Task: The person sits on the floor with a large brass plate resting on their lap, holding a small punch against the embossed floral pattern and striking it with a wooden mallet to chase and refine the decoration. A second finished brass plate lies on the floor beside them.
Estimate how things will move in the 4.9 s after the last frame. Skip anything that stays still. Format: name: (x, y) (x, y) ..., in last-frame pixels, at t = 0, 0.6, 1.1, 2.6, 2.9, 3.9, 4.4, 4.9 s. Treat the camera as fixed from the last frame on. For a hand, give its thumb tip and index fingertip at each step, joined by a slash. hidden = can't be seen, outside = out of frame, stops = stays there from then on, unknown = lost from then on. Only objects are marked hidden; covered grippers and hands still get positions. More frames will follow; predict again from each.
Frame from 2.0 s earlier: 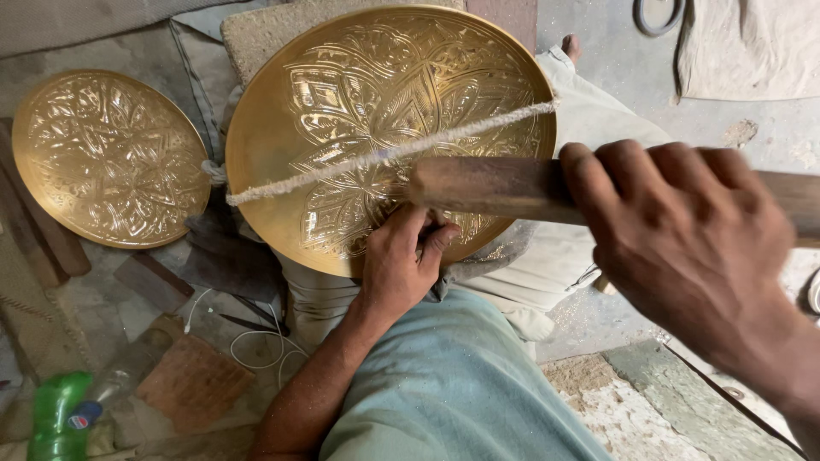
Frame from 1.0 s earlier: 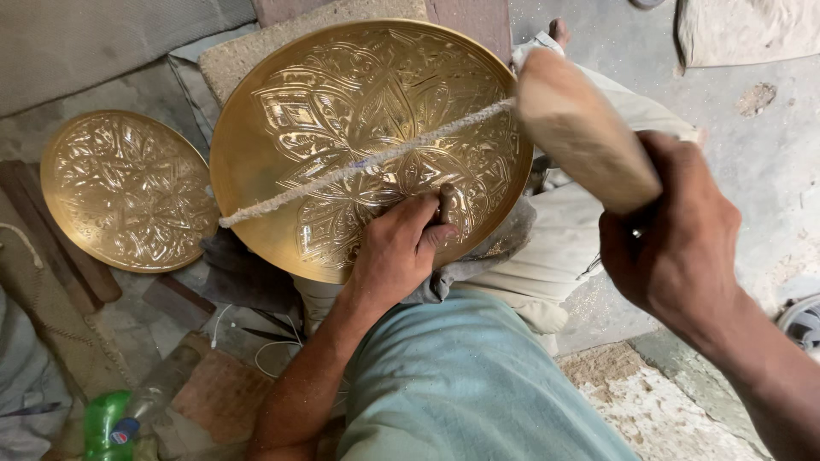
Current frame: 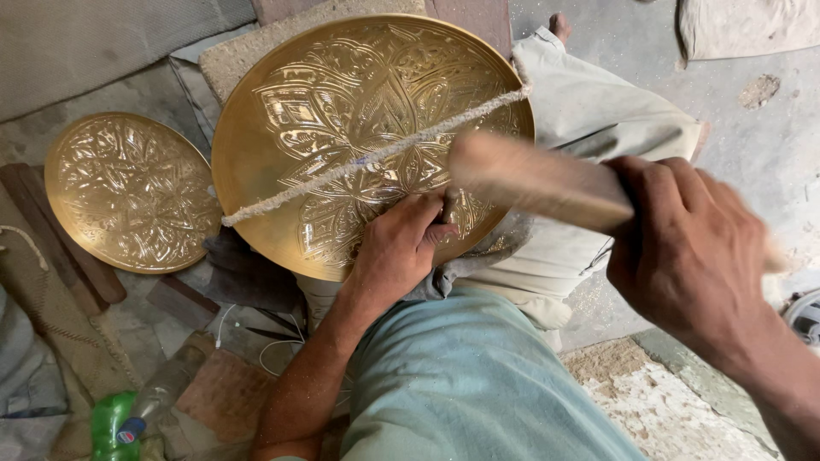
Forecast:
wooden mallet stick: (615, 201) (623, 195) (630, 193) (597, 206) (603, 199) (642, 190) (646, 182) (631, 201)
small metal punch: (450, 202) (454, 203) (455, 196) (452, 203) (452, 203) (471, 206) stops
left hand: (451, 226)/(448, 197) (446, 223)/(455, 197) (446, 217)/(452, 191) (437, 219)/(454, 194) (431, 216)/(452, 194) (445, 225)/(468, 201) (440, 223)/(469, 200) (447, 226)/(472, 203)
right hand: (636, 212)/(626, 173) (632, 231)/(650, 186) (626, 199)/(627, 160) (615, 226)/(616, 184) (613, 233)/(619, 189) (604, 241)/(623, 200) (606, 233)/(629, 194) (603, 239)/(624, 204)

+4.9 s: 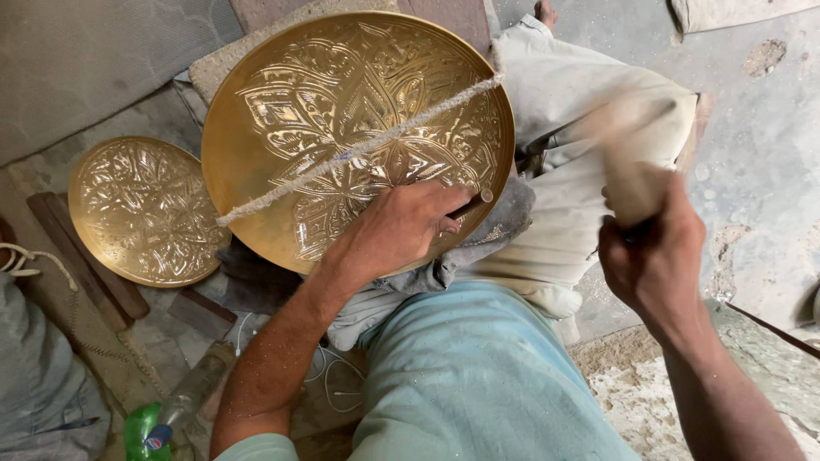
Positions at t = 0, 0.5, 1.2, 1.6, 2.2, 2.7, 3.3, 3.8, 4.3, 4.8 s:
wooden mallet stick: (634, 179) (607, 202) (640, 171) (658, 171) (639, 194) (626, 189) (657, 148) (661, 145) (649, 146) (638, 193)
left hand: (449, 221)/(472, 195) (456, 227)/(475, 194) (475, 223)/(477, 193) (471, 228)/(479, 199) (462, 221)/(477, 198) (465, 226)/(474, 197) (467, 227)/(469, 200) (461, 226)/(465, 199) (445, 218)/(464, 201) (453, 225)/(462, 201)
right hand: (609, 221)/(626, 183) (616, 224)/(627, 188) (651, 200)/(665, 153) (645, 199)/(645, 149) (645, 199)/(646, 154) (632, 210)/(636, 167) (620, 217)/(635, 169) (624, 206)/(631, 167) (630, 204)/(637, 169) (636, 206)/(640, 162)

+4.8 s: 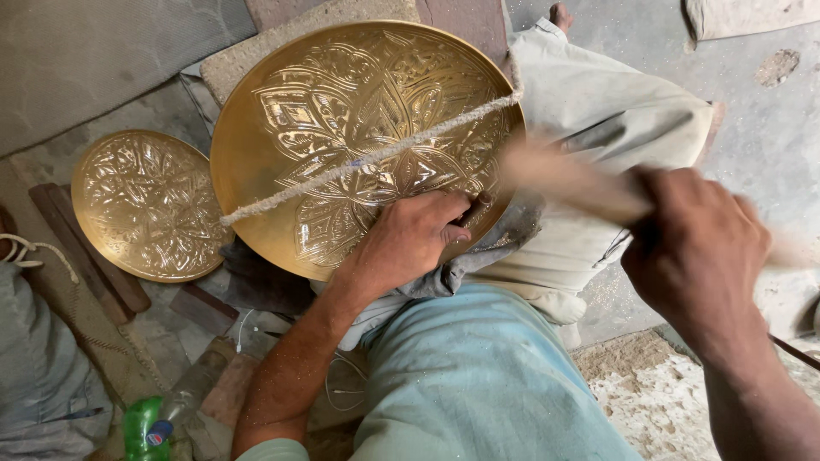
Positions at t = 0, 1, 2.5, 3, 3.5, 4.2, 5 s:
wooden mallet stick: (647, 202) (631, 210) (642, 179) (566, 83) (431, 176) (384, 182) (510, 131)
small metal punch: (475, 207) (461, 206) (298, 246) (363, 219) (372, 217) (384, 213) (398, 210)
left hand: (459, 228)/(470, 204) (455, 228)/(458, 204) (336, 243)/(309, 235) (394, 206)/(373, 208) (403, 206)/(392, 216) (404, 203)/(393, 211) (423, 201)/(406, 206)
right hand: (644, 215)/(650, 172) (632, 209)/(613, 176) (603, 190)/(625, 171) (586, 69)/(558, 27) (432, 174)/(365, 152) (436, 149)/(370, 135) (470, 135)/(428, 123)

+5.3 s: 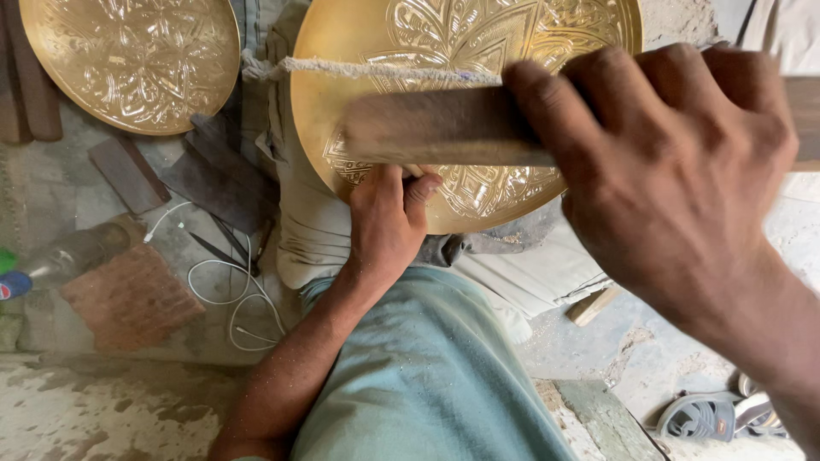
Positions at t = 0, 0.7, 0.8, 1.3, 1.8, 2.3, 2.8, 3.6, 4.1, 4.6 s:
wooden mallet stick: (589, 125) (574, 129) (593, 124) (607, 139) (587, 124) (559, 128) (579, 155) (594, 127) (586, 116) (537, 112)
small metal punch: (413, 170) (418, 169) (423, 174) (421, 176) (427, 191) (426, 194) (420, 180) (409, 154) (405, 164) (393, 163)
left hand: (440, 174)/(419, 168) (449, 183)/(428, 177) (451, 184)/(429, 178) (451, 188)/(427, 185) (454, 193)/(426, 185) (456, 195)/(428, 198) (431, 193)/(411, 192) (423, 166)/(409, 142) (425, 173)/(401, 149) (425, 179)/(399, 174)
right hand: (582, 120)/(542, 78) (578, 127)/(564, 101) (577, 107)/(563, 87) (551, 121)/(570, 99) (530, 120)/(543, 104) (512, 114)/(522, 96) (566, 156)/(535, 118) (598, 132)/(584, 65) (587, 117)/(551, 69) (579, 121)/(557, 81)

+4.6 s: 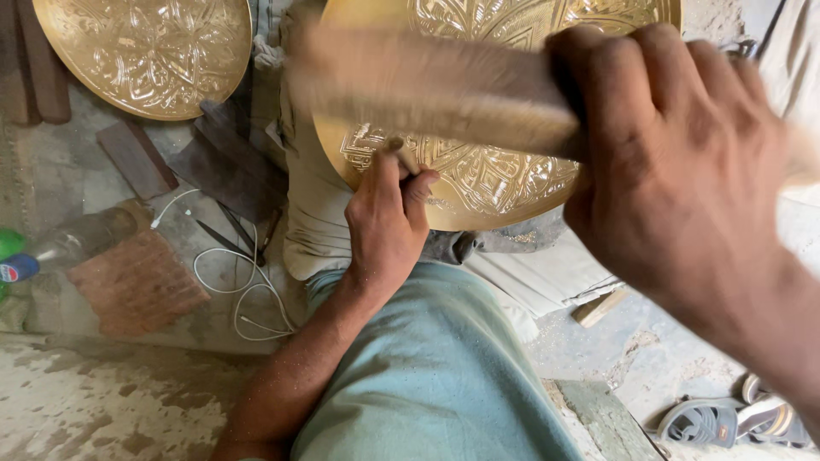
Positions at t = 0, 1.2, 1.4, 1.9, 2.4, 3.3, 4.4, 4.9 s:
wooden mallet stick: (557, 109) (518, 103) (564, 103) (576, 107) (595, 131) (504, 149) (585, 123) (544, 162)
small metal punch: (404, 156) (405, 159) (419, 156) (408, 163) (411, 188) hidden hidden hidden
left hand: (435, 173)/(410, 167) (440, 175)/(416, 176) (448, 174)/(421, 171) (445, 179)/(414, 180) (440, 190)/(417, 191) (442, 207)/(424, 206) (459, 200)/(437, 200) (458, 207)/(451, 214)
right hand: (601, 120)/(581, 76) (576, 100)/(553, 67) (605, 89)/(584, 59) (574, 113)/(568, 88) (539, 143)/(554, 99) (480, 146)/(482, 93) (511, 132)/(523, 108) (491, 165)/(490, 122)

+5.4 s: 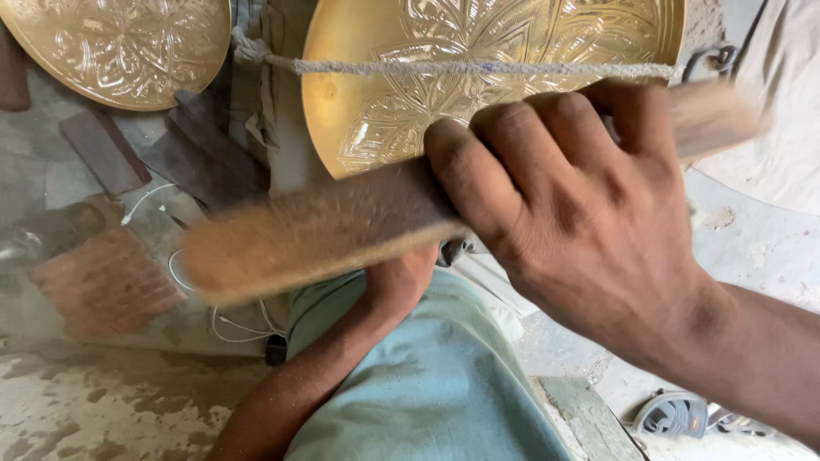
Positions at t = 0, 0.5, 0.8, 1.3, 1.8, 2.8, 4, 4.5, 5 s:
wooden mallet stick: (480, 190) (510, 191) (627, 193) (647, 247) (625, 226) (579, 241) (579, 241) (573, 230) (749, 143)
large embossed brass plate: (492, 74) (492, 74) (492, 74) (492, 74) (492, 74) (460, 79) (501, 80) stops
small metal punch: hidden hidden (351, 225) hidden hidden hidden hidden (227, 229) (227, 229)
small metal punch: hidden hidden hidden hidden hidden (296, 95) (257, 86) (331, 167) (376, 176)
left hand: (448, 211)/(445, 214) (450, 221)/(437, 211) (400, 222)/(389, 216) (282, 186)/(276, 165) (248, 193)/(226, 190) (340, 90)/(321, 69) (280, 88)/(263, 69) (365, 181)/(345, 168) (409, 168)/(392, 165)
right hand: (457, 179)/(465, 122) (486, 163)/(488, 124) (669, 177)/(658, 128) (607, 234)/(640, 222) (583, 218)/(626, 215) (555, 61)/(530, 85) (662, 120)/(635, 115) (542, 245)/(580, 221) (662, 206)/(750, 181)

